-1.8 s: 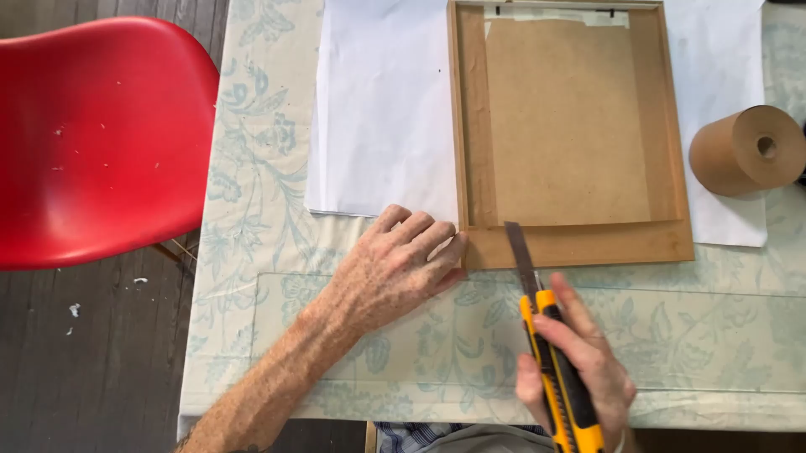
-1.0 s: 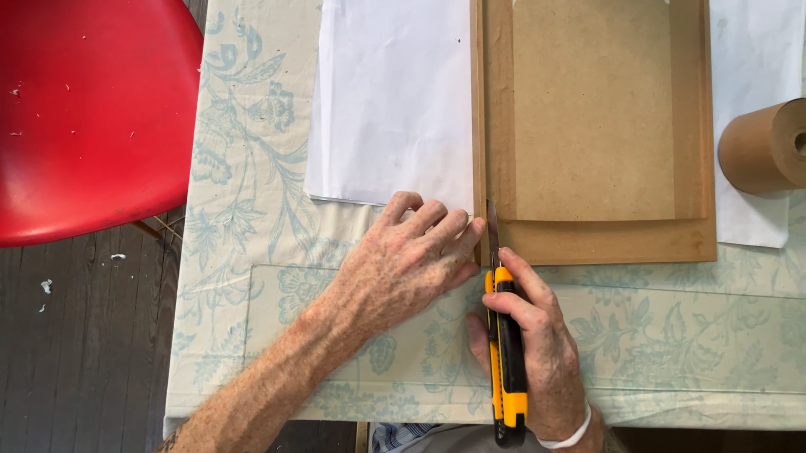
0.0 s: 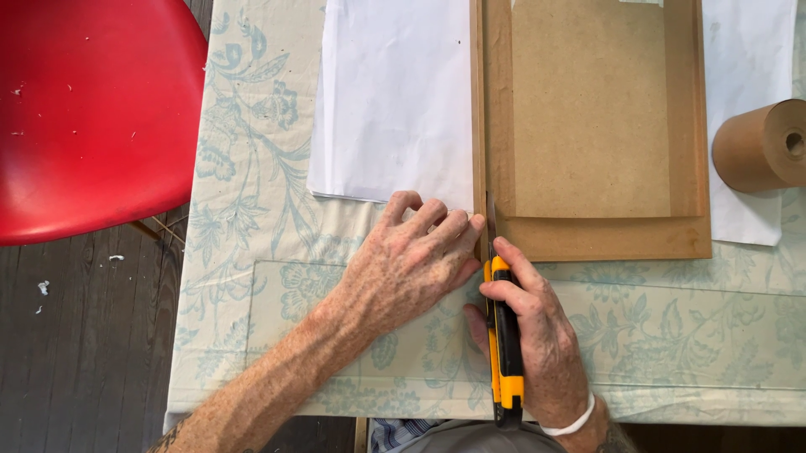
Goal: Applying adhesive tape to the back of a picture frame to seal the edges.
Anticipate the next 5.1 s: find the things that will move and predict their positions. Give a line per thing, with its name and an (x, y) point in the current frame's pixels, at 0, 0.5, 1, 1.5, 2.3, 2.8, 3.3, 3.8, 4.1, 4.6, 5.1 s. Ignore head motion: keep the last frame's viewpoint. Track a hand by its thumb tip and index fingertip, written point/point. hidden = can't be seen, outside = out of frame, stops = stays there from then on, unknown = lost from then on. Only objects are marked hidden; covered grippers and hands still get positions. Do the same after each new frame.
yellow and black utility knife: (504, 327) (518, 338) (521, 343) (528, 345) (518, 343) (512, 337) (504, 329) (503, 321) (504, 326) (507, 352) (513, 377)
right hand: (468, 309)/(487, 285) (482, 321)/(506, 300) (486, 327)/(511, 305) (491, 327)/(518, 306) (480, 326)/(502, 302) (475, 321)/(498, 296) (468, 313)/(488, 288) (468, 305)/(486, 281) (468, 311)/(489, 288) (470, 337)/(493, 315) (470, 362)/(496, 342)

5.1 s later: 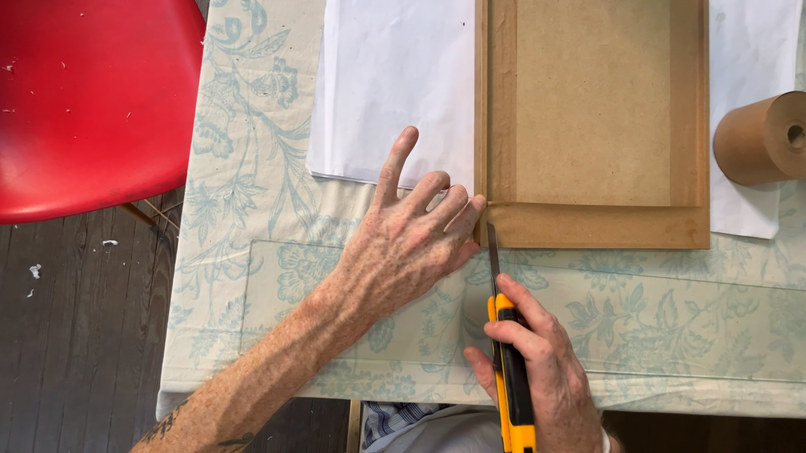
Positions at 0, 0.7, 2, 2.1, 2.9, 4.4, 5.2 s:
yellow and black utility knife: (511, 362) (504, 328) (504, 370) (506, 377) outside outside outside
left hand: (472, 221)/(471, 197) (470, 220)/(474, 196) (464, 221)/(467, 200) (461, 219)/(467, 202) (486, 254)/(500, 211) (455, 241)/(426, 208) (620, 295)/(627, 279)
right hand: (468, 348)/(495, 327) (467, 316)/(491, 291) (463, 360)/(488, 334) (462, 365)/(488, 338) outside/(793, 291) outside/(749, 318) outside/(803, 335)

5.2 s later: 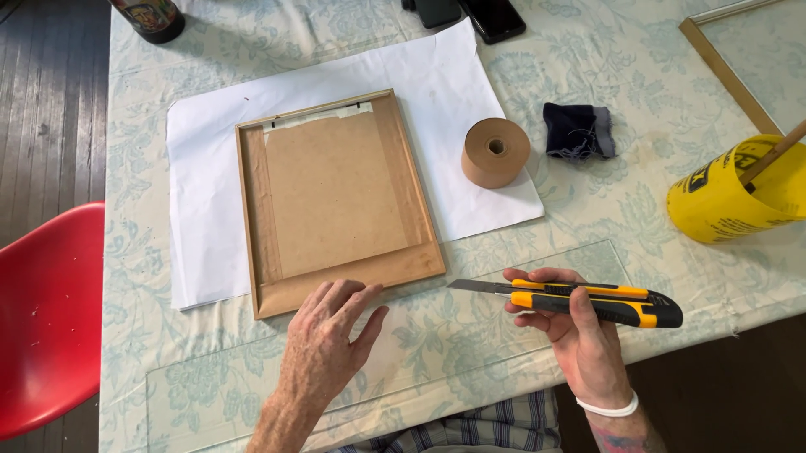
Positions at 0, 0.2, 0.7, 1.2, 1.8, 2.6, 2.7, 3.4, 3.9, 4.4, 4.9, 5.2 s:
yellow and black utility knife: (577, 299) (571, 302) (525, 333) (488, 347) (474, 354) (469, 355) (469, 354) (463, 353) stops
left hand: (382, 306)/(379, 293) (384, 308)/(380, 296) (410, 304)/(408, 282) (424, 219)/(424, 222) (438, 246)/(440, 211) (439, 244)/(436, 206) (440, 245)/(436, 207) (437, 244)/(443, 193) stops
right hand: (580, 289)/(532, 280) (574, 291)/(528, 282) (484, 325)/(493, 282) (464, 324)/(462, 305) (454, 327)/(439, 311) (449, 334)/(433, 314) (449, 335)/(434, 312) (444, 335)/(428, 315) stops

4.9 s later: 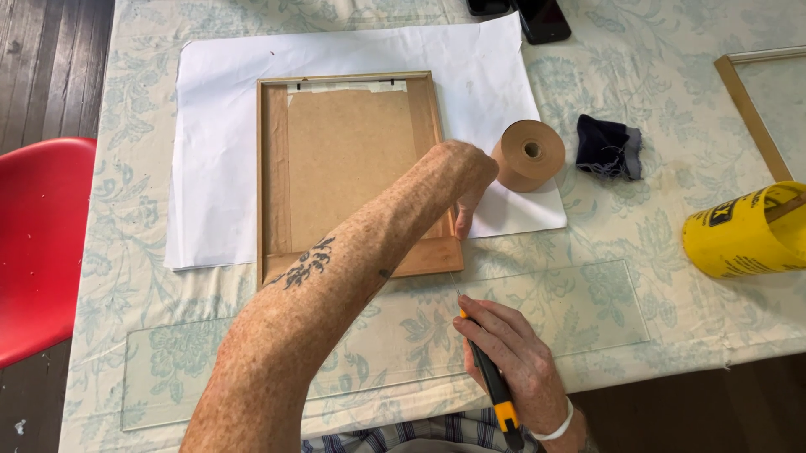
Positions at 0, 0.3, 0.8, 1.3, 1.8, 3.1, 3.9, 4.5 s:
yellow and black utility knife: (486, 362) (483, 359) (485, 327) (482, 321) (481, 318) (482, 344) (487, 370) (730, 265)
left hand: (460, 242)/(467, 193) (461, 241)/(468, 195) (454, 239)/(463, 207) (450, 244)/(459, 215) (455, 241)/(464, 216) (460, 242)/(452, 228) (461, 241)/(455, 223) (458, 219)/(472, 197)
right hand: (465, 340)/(457, 319) (464, 335)/(453, 314) (458, 308)/(455, 282) (465, 298)/(459, 275) (461, 300)/(457, 273) (463, 325)/(461, 298) (465, 349)/(464, 319) (670, 262)/(719, 242)

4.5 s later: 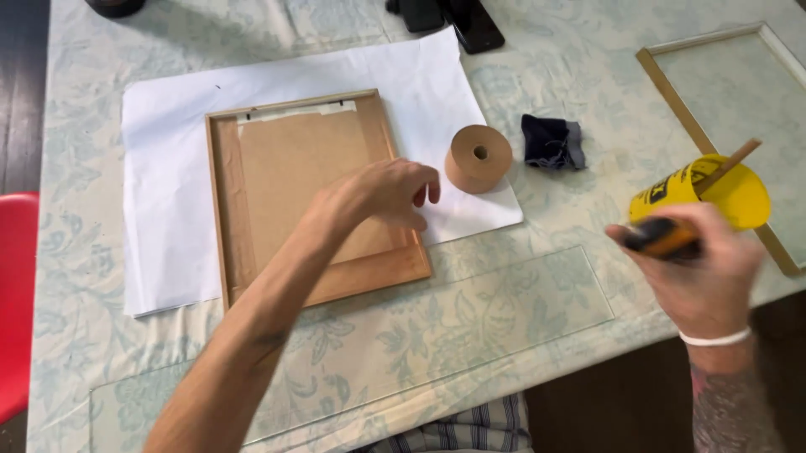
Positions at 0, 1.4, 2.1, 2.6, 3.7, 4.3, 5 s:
yellow and black utility knife: (661, 237) (593, 230) stops
left hand: (418, 226)/(429, 203) (267, 320)/(257, 315) (268, 317)/(256, 317) (268, 319)/(255, 318) (260, 319)/(264, 307) (264, 312)/(254, 314) (263, 320)/(257, 321)
right hand: (611, 241)/(650, 217) (439, 261)/(436, 256) (393, 277)/(392, 272) (300, 306)/(303, 304) (408, 275)/(411, 272) (430, 279)/(431, 266) (338, 305)/(340, 295)

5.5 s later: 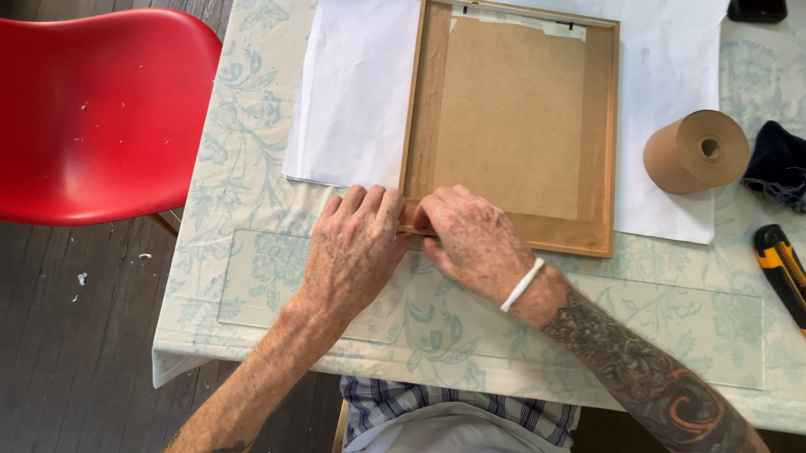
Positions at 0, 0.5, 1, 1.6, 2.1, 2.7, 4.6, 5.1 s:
dark navy cloth: (777, 166) (777, 166) (777, 166) (777, 166) (777, 166) (777, 166) outside (447, 183)
left hand: (401, 241)/(391, 220) (402, 234)/(399, 233) (394, 229)/(394, 226) (396, 237)/(399, 221) (430, 252)/(430, 233) (440, 248)/(434, 235) (472, 307)/(460, 259) (475, 294)/(447, 236)
right hand: (426, 244)/(427, 228) (468, 252)/(465, 234) (586, 265)/(594, 261) (590, 264)/(596, 259) (534, 262)/(543, 249) (490, 260)/(488, 242) (804, 158)/outside (464, 214)/(432, 208)

